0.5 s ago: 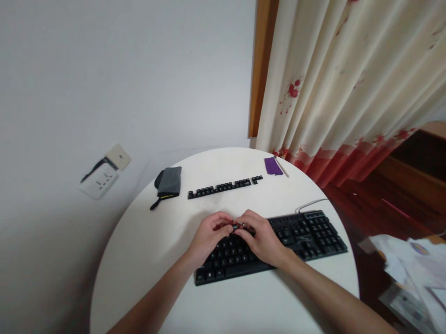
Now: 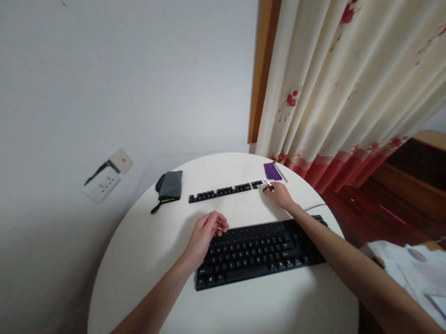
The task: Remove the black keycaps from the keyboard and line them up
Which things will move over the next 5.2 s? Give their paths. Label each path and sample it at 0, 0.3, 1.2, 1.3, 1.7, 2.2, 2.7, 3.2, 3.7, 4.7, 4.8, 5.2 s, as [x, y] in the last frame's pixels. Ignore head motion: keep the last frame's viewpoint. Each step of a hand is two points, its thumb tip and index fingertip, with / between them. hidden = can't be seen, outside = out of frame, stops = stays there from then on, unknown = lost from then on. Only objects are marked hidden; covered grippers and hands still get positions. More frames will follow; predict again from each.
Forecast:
wire keycap puller with black handle: [270, 187] [270, 188] [265, 184] [265, 183] [289, 174] [329, 213] [317, 217] [317, 215] [276, 210] [251, 224] [251, 224] [254, 221]
black keycap: hidden hidden hidden hidden hidden hidden hidden hidden [257, 219] [235, 230] stops
left hand: [218, 211]/[225, 222] [217, 211]/[224, 221] [216, 211]/[224, 222] [216, 211]/[224, 222] [216, 210]/[224, 221] [219, 210]/[224, 221] [219, 210]/[224, 221] [219, 212]/[225, 223] [229, 221]/[232, 221] [239, 237]/[236, 227] [238, 236]/[236, 226] [235, 230]/[236, 226]
right hand: [267, 191]/[265, 189] [266, 193]/[267, 191] [262, 189]/[262, 188] [262, 189]/[262, 188] [289, 172]/[280, 175] [320, 210]/[314, 215] [304, 218]/[301, 223] [313, 211]/[309, 221] [268, 208]/[264, 214] [243, 223]/[239, 234] [244, 222]/[241, 234] [247, 218]/[243, 225]

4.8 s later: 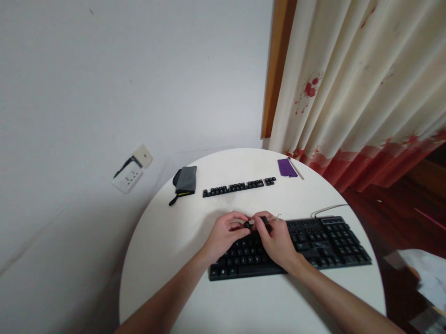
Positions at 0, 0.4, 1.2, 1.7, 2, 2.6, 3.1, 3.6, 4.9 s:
wire keycap puller with black handle: [263, 221] [267, 218] [261, 224] [263, 221] [289, 183] [287, 180] [283, 179] [284, 179] [351, 213]
black keycap: [247, 225] [247, 223] [248, 222] [249, 219] [277, 183] stops
left hand: [250, 231]/[248, 222] [248, 225]/[248, 221] [247, 226]/[243, 220] [245, 220]/[244, 218] [232, 207]/[238, 217] [227, 205]/[235, 218] [227, 205]/[236, 219] [227, 205]/[236, 219] [231, 206]/[237, 219]
right hand: [257, 218]/[253, 229] [259, 214]/[256, 221] [250, 226]/[247, 226] [251, 224]/[250, 224] [279, 186]/[279, 183] [282, 186]/[283, 185] [279, 184]/[279, 183] [279, 184]/[278, 183] [345, 210]/[343, 220]

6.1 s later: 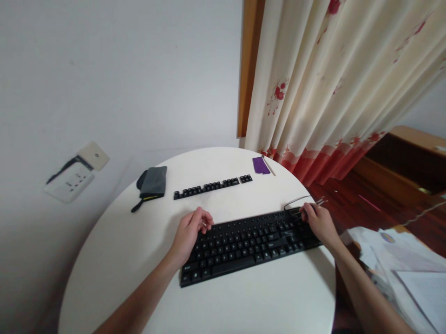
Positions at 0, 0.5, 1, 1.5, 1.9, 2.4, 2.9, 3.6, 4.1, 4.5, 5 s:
wire keycap puller with black handle: [309, 208] [283, 203] [238, 216] [239, 222] [236, 226] [239, 224] [241, 221] [241, 222] [246, 217] [237, 230] [266, 176]
black keycap: hidden [263, 212] [217, 223] [223, 227] [221, 229] [223, 229] [223, 228] [223, 227] [219, 223] [223, 230] [259, 177]
left hand: [203, 208]/[211, 221] [210, 213]/[213, 213] [215, 222]/[221, 216] [221, 228]/[225, 221] [224, 232]/[225, 225] [224, 234]/[224, 226] [224, 236]/[223, 228] [224, 235]/[224, 229] [219, 223]/[220, 220] [223, 232]/[221, 225] [209, 213]/[212, 219]
right hand: [303, 203]/[301, 213] [275, 200]/[271, 207] [228, 216]/[225, 220] [231, 223]/[227, 225] [229, 227]/[224, 228] [231, 223]/[227, 228] [233, 221]/[229, 228] [232, 222]/[228, 226] [241, 214]/[234, 220] [223, 235]/[220, 230] [260, 179]/[260, 179]

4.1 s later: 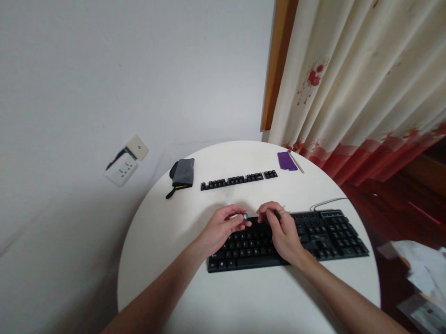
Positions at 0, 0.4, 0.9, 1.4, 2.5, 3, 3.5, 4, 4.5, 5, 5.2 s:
wire keycap puller with black handle: [274, 213] [264, 225] [294, 171] [287, 170] [304, 162] [360, 203] [349, 209] [351, 210] [351, 211] [359, 209] [342, 204]
black keycap: [245, 216] [250, 224] [285, 173] [281, 173] stops
black keycap: hidden hidden hidden hidden hidden hidden hidden hidden hidden [335, 215] [316, 210]
left hand: [245, 216]/[245, 213] [249, 225]/[246, 218] [235, 205]/[238, 211] [233, 204]/[235, 211] [232, 203]/[235, 209] [233, 203]/[235, 208] [234, 204]/[235, 209] [236, 205]/[237, 211] [236, 205]/[238, 211] [236, 205]/[238, 211] [240, 209]/[243, 210]
right hand: [269, 210]/[260, 215] [249, 229]/[246, 223] [287, 175]/[286, 174] [281, 175]/[281, 173] [299, 161]/[294, 167] [351, 201]/[344, 206] [340, 208]/[333, 213] [347, 205]/[340, 215] [347, 205]/[341, 215] [352, 204]/[345, 212] [336, 199]/[328, 207]

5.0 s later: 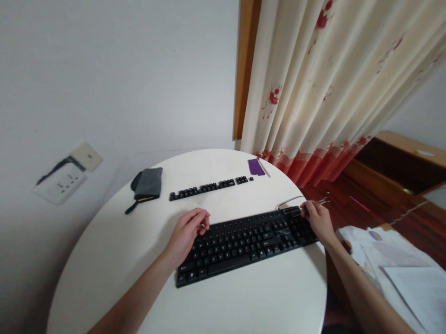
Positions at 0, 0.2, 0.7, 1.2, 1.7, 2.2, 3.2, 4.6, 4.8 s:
wire keycap puller with black handle: [311, 205] [296, 202] [237, 214] [235, 224] [238, 221] [243, 218] [264, 179] [260, 177] [260, 177]
black keycap: [295, 212] [278, 209] [216, 224] [219, 229] [221, 226] [217, 225] [258, 179] [254, 179] [255, 178]
left hand: [207, 213]/[209, 218] [210, 216]/[214, 217] [217, 225]/[220, 216] [221, 229]/[223, 225] [220, 229]/[222, 225] [218, 225]/[219, 221] [203, 209]/[210, 213] [201, 209]/[209, 217] [201, 210]/[209, 217]
right hand: [306, 201]/[302, 209] [292, 198]/[288, 205] [228, 213]/[225, 223] [227, 225]/[222, 230] [231, 218]/[228, 232] [237, 213]/[233, 224] [258, 183]/[257, 182] stops

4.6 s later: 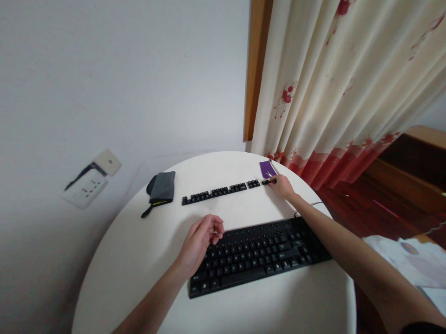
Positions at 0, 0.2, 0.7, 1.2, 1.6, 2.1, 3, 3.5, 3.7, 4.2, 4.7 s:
wire keycap puller with black handle: [272, 180] [273, 180] [323, 185] [339, 213] [327, 214] [332, 215] [303, 209] [248, 227] [248, 234] stops
black keycap: hidden hidden hidden hidden hidden hidden [282, 218] [231, 233] [233, 237] stops
left hand: [213, 217]/[221, 224] [213, 217]/[221, 224] [212, 216]/[220, 223] [214, 217]/[220, 223] [215, 217]/[220, 222] [217, 218]/[222, 224] [224, 224]/[226, 225] [231, 235]/[234, 228] [234, 238]/[235, 231] [235, 241]/[235, 231] [233, 236]/[234, 231]
right hand: [270, 184]/[269, 183] [270, 184]/[269, 183] [327, 175]/[312, 181] [331, 210]/[326, 216] [319, 214]/[316, 220] [326, 210]/[323, 219] [295, 204]/[291, 212] [240, 226]/[237, 232] [239, 234]/[235, 237] [244, 231]/[238, 236] [244, 231]/[239, 239]

